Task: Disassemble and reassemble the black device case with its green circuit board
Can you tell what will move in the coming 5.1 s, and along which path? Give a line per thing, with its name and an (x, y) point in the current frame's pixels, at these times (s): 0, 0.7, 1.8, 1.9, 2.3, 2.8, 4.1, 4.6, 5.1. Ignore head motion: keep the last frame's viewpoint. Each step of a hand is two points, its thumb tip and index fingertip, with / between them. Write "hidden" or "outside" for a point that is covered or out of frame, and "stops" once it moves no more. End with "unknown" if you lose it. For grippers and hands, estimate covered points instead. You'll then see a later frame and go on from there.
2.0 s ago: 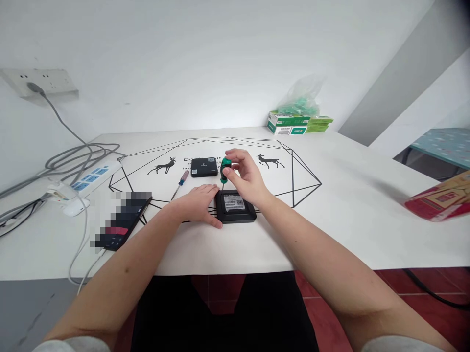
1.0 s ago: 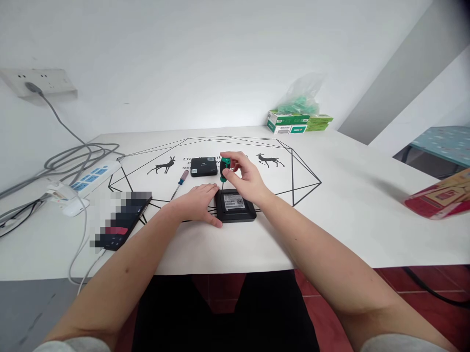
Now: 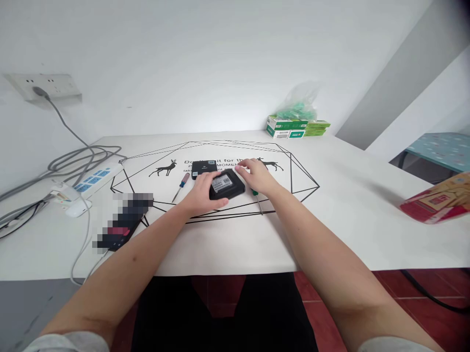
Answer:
black device box: (225, 185) (224, 178) (228, 178) (228, 177) (227, 172) stops
black device case shell: (203, 168) (203, 168) (203, 168) (203, 168) (203, 168) (202, 169) (225, 206) (229, 207) (229, 207)
green and black screwdriver: (255, 193) (255, 193) (255, 193) (255, 193) (255, 193) (255, 193) (261, 190) (243, 168) (241, 174)
left hand: (226, 200)/(221, 174) (223, 194)/(214, 160) (213, 190)/(206, 174) (214, 189)/(206, 174) (212, 187)/(204, 172) (197, 178)/(180, 171) (227, 219)/(228, 186) (232, 218)/(233, 188) (233, 218)/(235, 190)
right hand: (238, 168)/(237, 167) (221, 190)/(216, 161) (221, 188)/(226, 169) (220, 186)/(226, 169) (216, 180)/(225, 165) (199, 163)/(208, 158) (249, 177)/(259, 171) (236, 159)/(237, 148) (231, 158)/(234, 156)

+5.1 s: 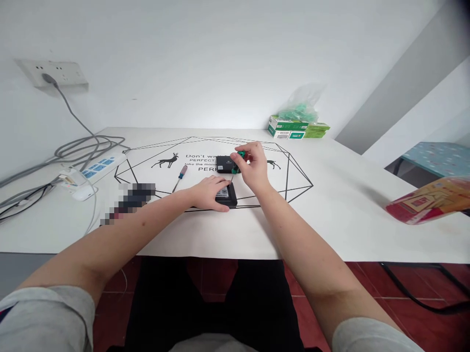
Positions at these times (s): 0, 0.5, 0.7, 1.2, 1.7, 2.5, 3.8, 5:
black device case shell: (225, 198) (229, 197) (228, 196) (229, 197) (229, 197) (229, 197) (226, 196) (237, 202)
black labeled case cover: (224, 193) (228, 193) (227, 192) (228, 192) (228, 192) (229, 193) (226, 193) (236, 198)
left hand: (230, 210)/(233, 184) (231, 195)/(231, 182) (228, 191)/(228, 182) (228, 190)/(228, 182) (226, 189)/(226, 182) (227, 189)/(228, 182) (211, 188)/(212, 177) (228, 220)/(227, 180)
right hand: (231, 153)/(233, 151) (247, 149)/(237, 150) (246, 149)/(240, 151) (240, 158)/(238, 148) (235, 159)/(241, 151) (243, 158)/(239, 149) (239, 158)/(250, 148) (235, 160)/(228, 148)

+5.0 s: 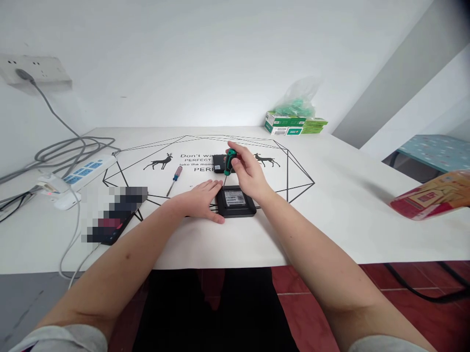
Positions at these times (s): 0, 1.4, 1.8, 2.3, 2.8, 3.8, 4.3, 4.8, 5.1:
green and black screwdriver: (229, 164) (231, 164) (230, 165) (230, 163) (235, 160) (240, 162) (230, 169) (225, 173) (225, 173)
left hand: (228, 224)/(224, 180) (226, 223)/(224, 182) (226, 223)/(225, 182) (226, 223)/(224, 182) (225, 207)/(222, 186) (228, 221)/(229, 187) (223, 212)/(227, 183) stops
right hand: (233, 159)/(225, 146) (224, 165)/(234, 152) (237, 162)/(230, 150) (225, 165)/(231, 149) (231, 160)/(241, 144) (236, 160)/(242, 144) (225, 168)/(230, 153) (227, 170)/(222, 159) (221, 173)/(222, 160)

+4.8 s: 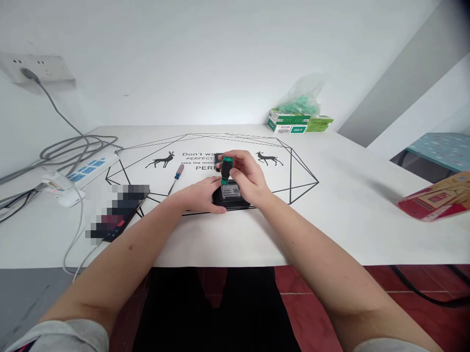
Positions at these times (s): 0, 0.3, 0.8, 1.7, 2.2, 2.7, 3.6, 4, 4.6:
green and black screwdriver: (226, 171) (227, 172) (226, 172) (225, 171) (229, 171) (227, 170) (245, 156) (257, 154) (252, 164)
small blue and pink screwdriver: (178, 175) (178, 175) (178, 175) (178, 175) (178, 175) (178, 175) (178, 175) (180, 169) (183, 162)
left hand: (225, 212)/(228, 186) (225, 211)/(228, 185) (225, 212)/(230, 184) (225, 212)/(229, 183) (226, 211)/(229, 185) (225, 212)/(228, 182) (213, 185)/(211, 188) (187, 170)/(186, 166) (183, 157)/(181, 158)
right hand: (229, 168)/(223, 157) (222, 171)/(223, 158) (233, 163)/(224, 160) (230, 166)/(225, 159) (229, 169)/(225, 155) (223, 171)/(228, 158) (238, 153)/(253, 142) (250, 155)/(253, 147) (236, 175)/(236, 164)

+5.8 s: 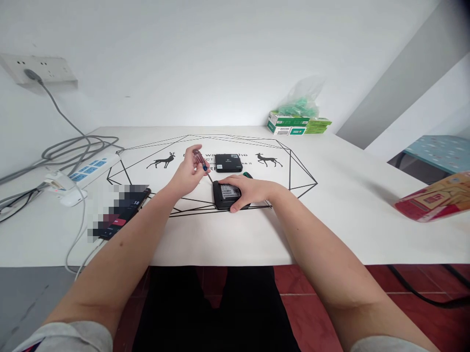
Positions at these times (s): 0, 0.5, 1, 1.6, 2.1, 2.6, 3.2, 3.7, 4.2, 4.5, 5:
small blue and pink screwdriver: (204, 166) (204, 167) (204, 167) (193, 173) (199, 166) (192, 173) (194, 168) (195, 173) (199, 176) (200, 175) (188, 176)
left hand: (204, 168)/(202, 149) (203, 170)/(209, 160) (207, 166)/(207, 154) (195, 169)/(183, 160) (203, 166)/(194, 153) (196, 168)/(185, 161) (199, 165)/(191, 153) (199, 168)/(187, 156) (206, 172)/(194, 159) (206, 172)/(197, 161) (190, 176)/(187, 167)

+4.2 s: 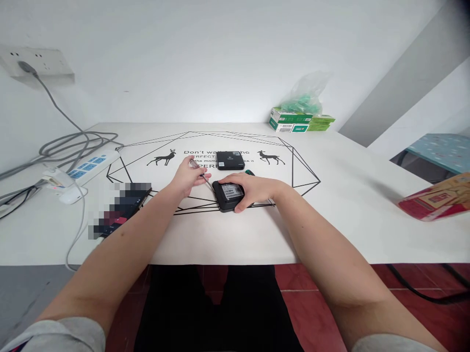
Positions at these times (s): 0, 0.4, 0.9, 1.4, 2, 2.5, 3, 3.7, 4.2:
black device case shell: (229, 197) (229, 196) (224, 195) (224, 185) (218, 188) (221, 186) (222, 189) (226, 190) (225, 185)
black labeled case cover: (231, 193) (231, 192) (226, 192) (228, 184) (230, 198) (226, 214) stops
green circuit board: hidden hidden hidden hidden (218, 186) (220, 183) (220, 183) (220, 184) (220, 171)
small blue and pink screwdriver: (201, 174) (202, 173) (191, 174) (177, 174) stops
left hand: (207, 169)/(195, 156) (207, 170)/(199, 158) (191, 174)/(188, 165) (226, 202)/(226, 166) (218, 203)/(217, 187) (214, 197)/(211, 180) (213, 194)/(211, 185) (218, 192)/(217, 182) (206, 170)/(214, 168)
right hand: (237, 213)/(216, 184) (236, 213)/(217, 183) (224, 210)/(211, 184) (226, 200)/(218, 175) (242, 196)/(234, 179) (246, 235)/(234, 207) (214, 184)/(210, 184) (217, 183)/(216, 183) (246, 172)/(248, 171)

